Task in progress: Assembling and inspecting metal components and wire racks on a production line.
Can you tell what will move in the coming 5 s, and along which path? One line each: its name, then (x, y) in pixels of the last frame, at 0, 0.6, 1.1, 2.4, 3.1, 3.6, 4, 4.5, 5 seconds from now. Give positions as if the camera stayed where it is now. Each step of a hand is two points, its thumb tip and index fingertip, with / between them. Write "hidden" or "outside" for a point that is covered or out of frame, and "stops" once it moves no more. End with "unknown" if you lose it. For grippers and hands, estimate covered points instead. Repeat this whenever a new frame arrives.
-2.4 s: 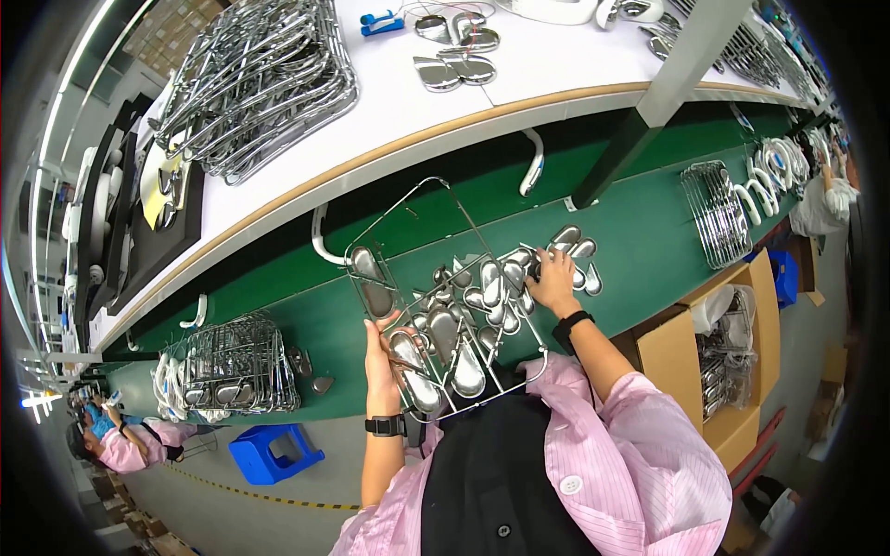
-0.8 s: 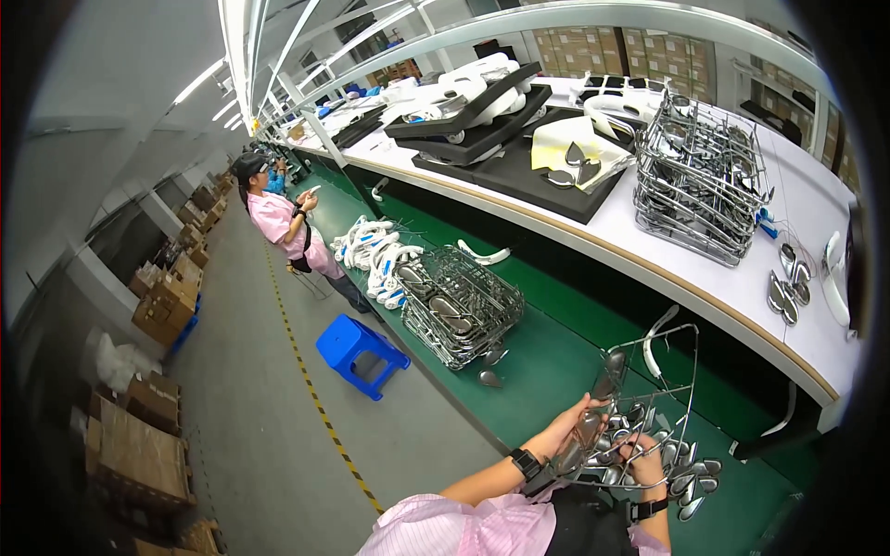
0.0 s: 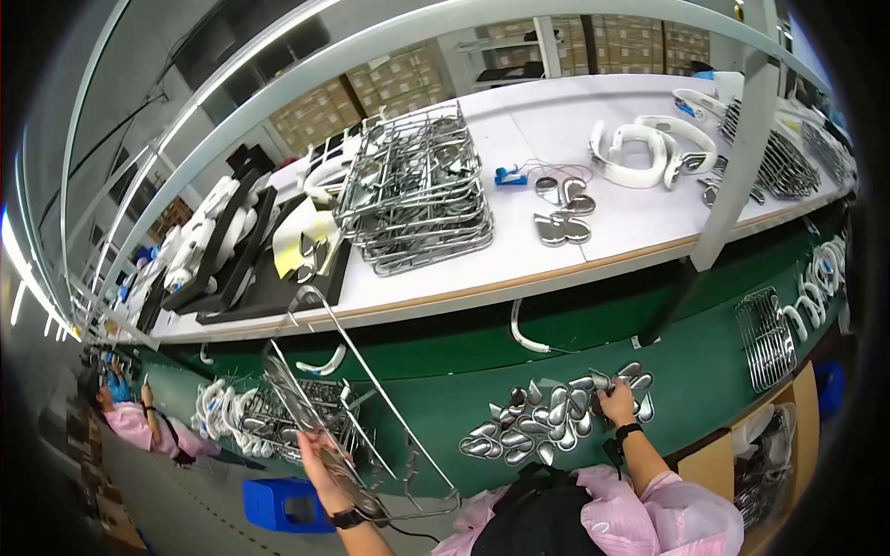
chrome wire rack: (355, 410) (342, 162) (413, 184) stops
white curved housing with blue battery: (520, 334) (520, 334) (520, 334) hidden (540, 358) (483, 383) (431, 403) stops
teardrop chrome cover: hidden (610, 401) (617, 412) (659, 451) (649, 399) (514, 413) (466, 437) (460, 439) (457, 443)
left hand: (293, 433)/(318, 430) (318, 142)/(339, 147) (327, 128)/(330, 141) (569, 293)/(570, 284) (548, 360)/(551, 360) (462, 403)/(501, 383) (451, 424)/(456, 400) (442, 424)/(454, 396) (444, 433)/(456, 399)
right hand: (604, 391)/(613, 385) (609, 405)/(612, 404) (610, 413)/(620, 410) (672, 450)/(647, 454) (660, 393)/(633, 411) (506, 430)/(528, 394) (456, 454)/(472, 420) (468, 448)/(487, 421) (455, 452)/(457, 458)

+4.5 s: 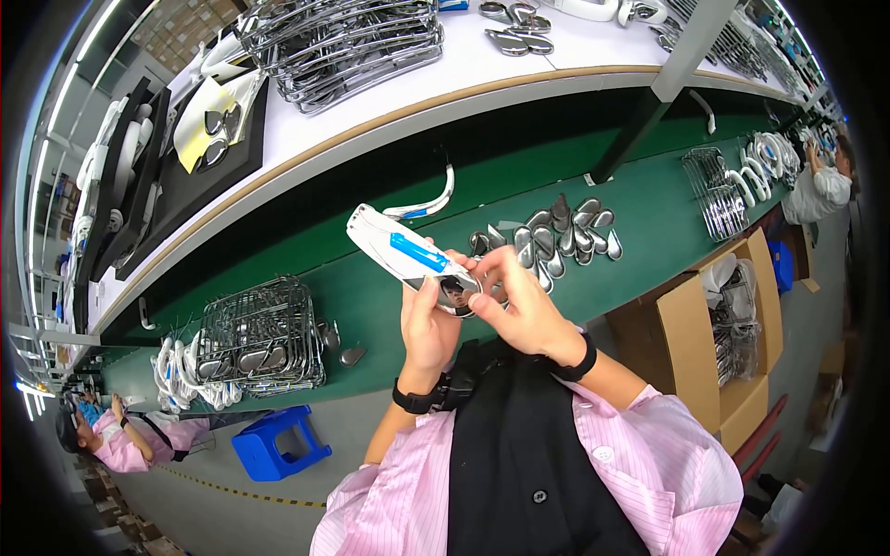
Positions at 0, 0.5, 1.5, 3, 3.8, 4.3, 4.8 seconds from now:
white curved housing with blue battery: (409, 253) (410, 250) (439, 213) (544, 161) (458, 150) stops
white curved housing with blue battery: (434, 204) (434, 204) (434, 204) (434, 204) (443, 256) (426, 237) (369, 245)
teardrop chrome cover: (455, 292) (453, 297) (455, 311) hidden hidden hidden hidden
teardrop chrome cover: hidden hidden hidden (616, 238) (612, 252) (543, 237) (427, 286)
left hand: (429, 277)/(429, 241) (439, 286)/(435, 242) (430, 275)/(456, 244) (478, 248)/(455, 200) (415, 275)/(429, 271) (404, 253)/(442, 240) (392, 274)/(392, 245)
right hand: (471, 298)/(481, 261) (456, 308)/(455, 319) (461, 295)/(461, 298) (505, 205)/(516, 207) (615, 255)/(623, 257) (551, 242)/(540, 231) (435, 312)/(438, 263)

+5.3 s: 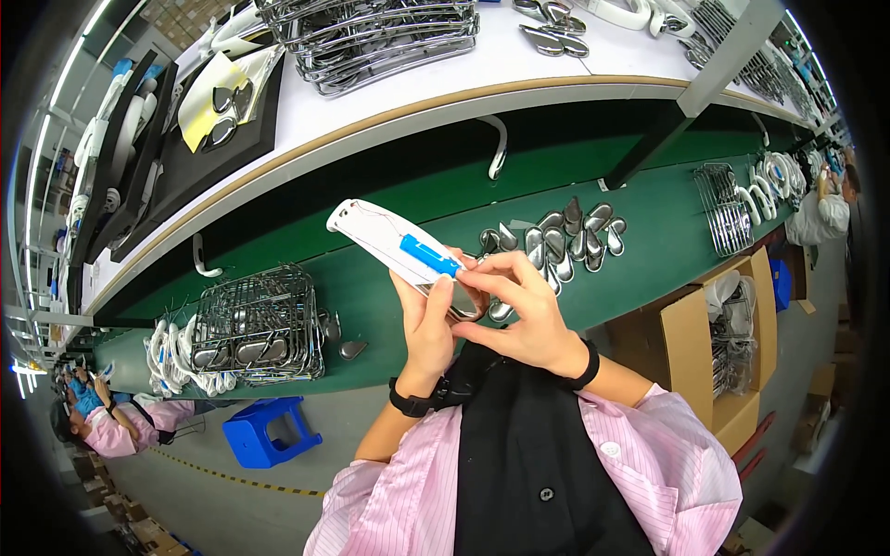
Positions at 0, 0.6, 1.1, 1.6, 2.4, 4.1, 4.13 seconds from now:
white curved housing with blue battery: (409, 250) (425, 260) (435, 239) (468, 235) (459, 230) (542, 172) (542, 172)
teardrop chrome cover: (463, 299) (476, 308) (466, 324) (480, 333) (475, 289) hidden hidden
left hand: (447, 279)/(425, 242) (449, 293)/(439, 247) (406, 287)/(448, 248) (459, 296)/(471, 243) (455, 259)/(456, 235) (358, 258)/(357, 267) (354, 254)/(352, 263)
right hand: (462, 323)/(464, 270) (470, 320)/(466, 329) (501, 297)/(504, 289) (487, 322)/(490, 322) (466, 295)/(454, 272) (571, 216)/(583, 216) (574, 215)/(585, 217)

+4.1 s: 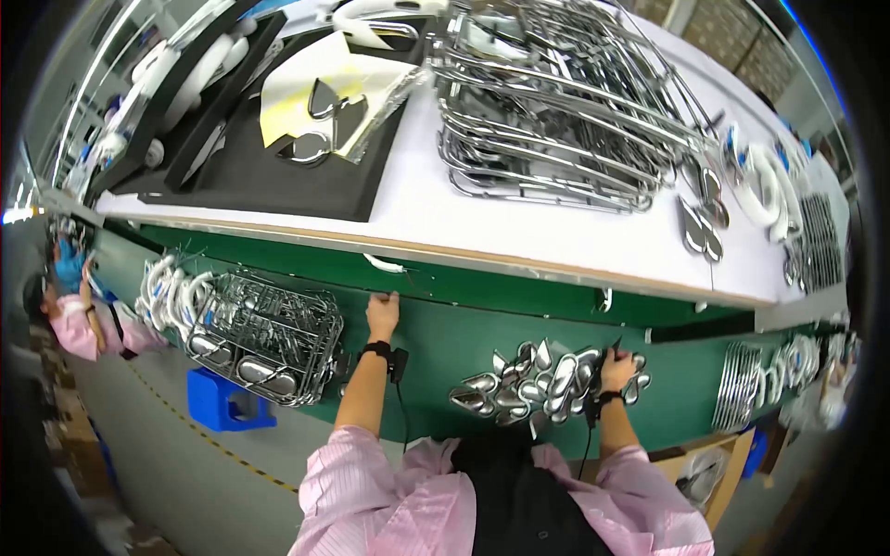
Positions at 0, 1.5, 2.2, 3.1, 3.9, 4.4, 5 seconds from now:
white curved housing with blue battery: (382, 264) (498, 426) (496, 446) (427, 384) (464, 393) (520, 422) (496, 412)
teardrop chrome cover: (616, 349) (519, 432) (563, 433) (545, 383) hidden hidden hidden
teardrop chrome cover: hidden hidden hidden hidden (546, 390) (516, 435) (504, 425)
left hand: (396, 294)/(389, 300) (490, 425)/(499, 387) (492, 431)/(496, 403) (423, 377)/(415, 348) (454, 388)/(458, 361) (498, 412)/(511, 381) (501, 418)/(490, 374)
right hand: (613, 352)/(622, 356) (490, 445)/(492, 421) (565, 451)/(556, 421) (542, 393)/(549, 384) (550, 395)/(550, 392) (534, 439)/(544, 440) (498, 455)/(522, 418)

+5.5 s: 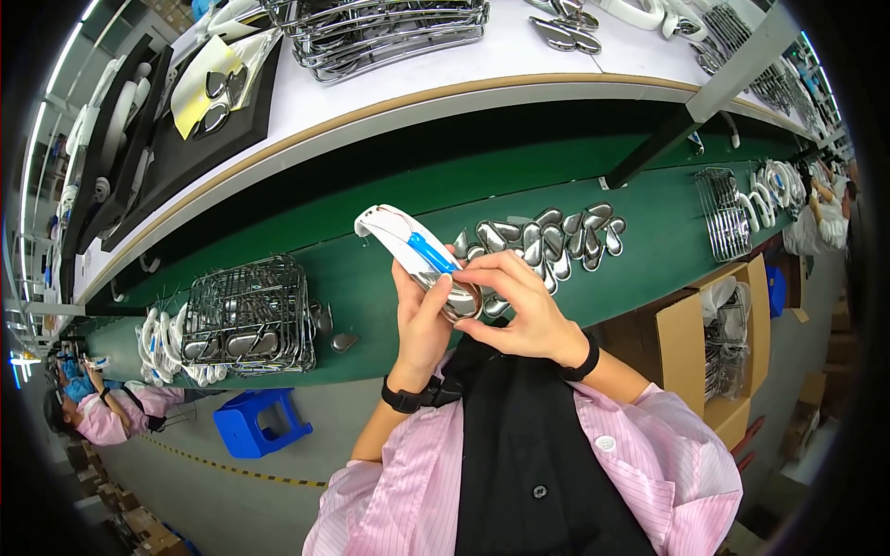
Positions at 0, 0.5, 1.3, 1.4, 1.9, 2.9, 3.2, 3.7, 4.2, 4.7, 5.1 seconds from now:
white curved housing with blue battery: (417, 253) (413, 256) (407, 248) (406, 247) (456, 221) (429, 182) (420, 181) (409, 175) (412, 173) (426, 162) (426, 162)
teardrop chrome cover: (456, 296) (455, 300) (452, 310) (446, 311) (463, 306) hidden hidden hidden hidden hidden hidden
left hand: (441, 277)/(420, 239) (444, 279)/(411, 242) (424, 285)/(416, 239) (413, 287)/(412, 240) (437, 272)/(451, 226) (431, 212)/(427, 195) (423, 206)/(419, 193) (407, 200)/(405, 190) (403, 193)/(394, 183) (388, 219)/(368, 199) (367, 201)/(349, 193)
right hand: (469, 322)/(465, 275) (467, 324)/(468, 279) (457, 321)/(467, 322) (457, 325)/(471, 320) (472, 301)/(470, 297) (570, 341)/(573, 346) (565, 340)/(567, 344) (563, 346)/(564, 351) (565, 349)/(566, 354) (568, 349)/(570, 352) (599, 366)/(597, 375)

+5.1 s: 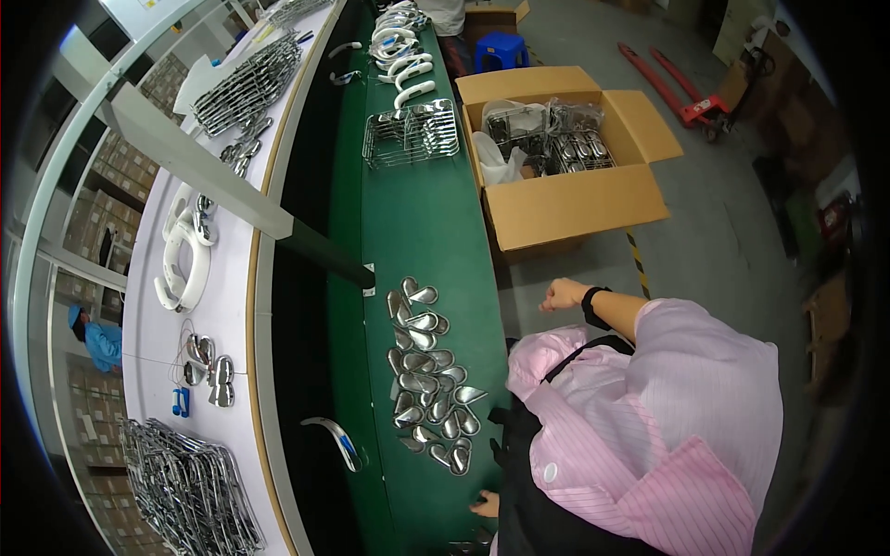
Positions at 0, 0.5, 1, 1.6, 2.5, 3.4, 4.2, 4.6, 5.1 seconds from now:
stack of wire racks holding chrome covers: (578, 152) (578, 152) (578, 152) (578, 174) (579, 181) (580, 176) (592, 147) (599, 141) (564, 141)
left hand: (367, 493)/(358, 505) (390, 460)/(383, 469) (550, 164)/(538, 162) (563, 181)/(550, 202) (563, 175)/(558, 194) (560, 173)/(560, 193) (569, 139)/(582, 148) (581, 134)/(593, 144) (547, 149)/(558, 177)
right hand: (544, 310)/(554, 309) (562, 167)/(566, 173) (603, 160)/(598, 163) (594, 186)/(598, 197) (591, 206)/(598, 219) (594, 204)/(600, 211) (606, 165)/(614, 175) (623, 162)/(622, 173) (593, 165)/(602, 175)

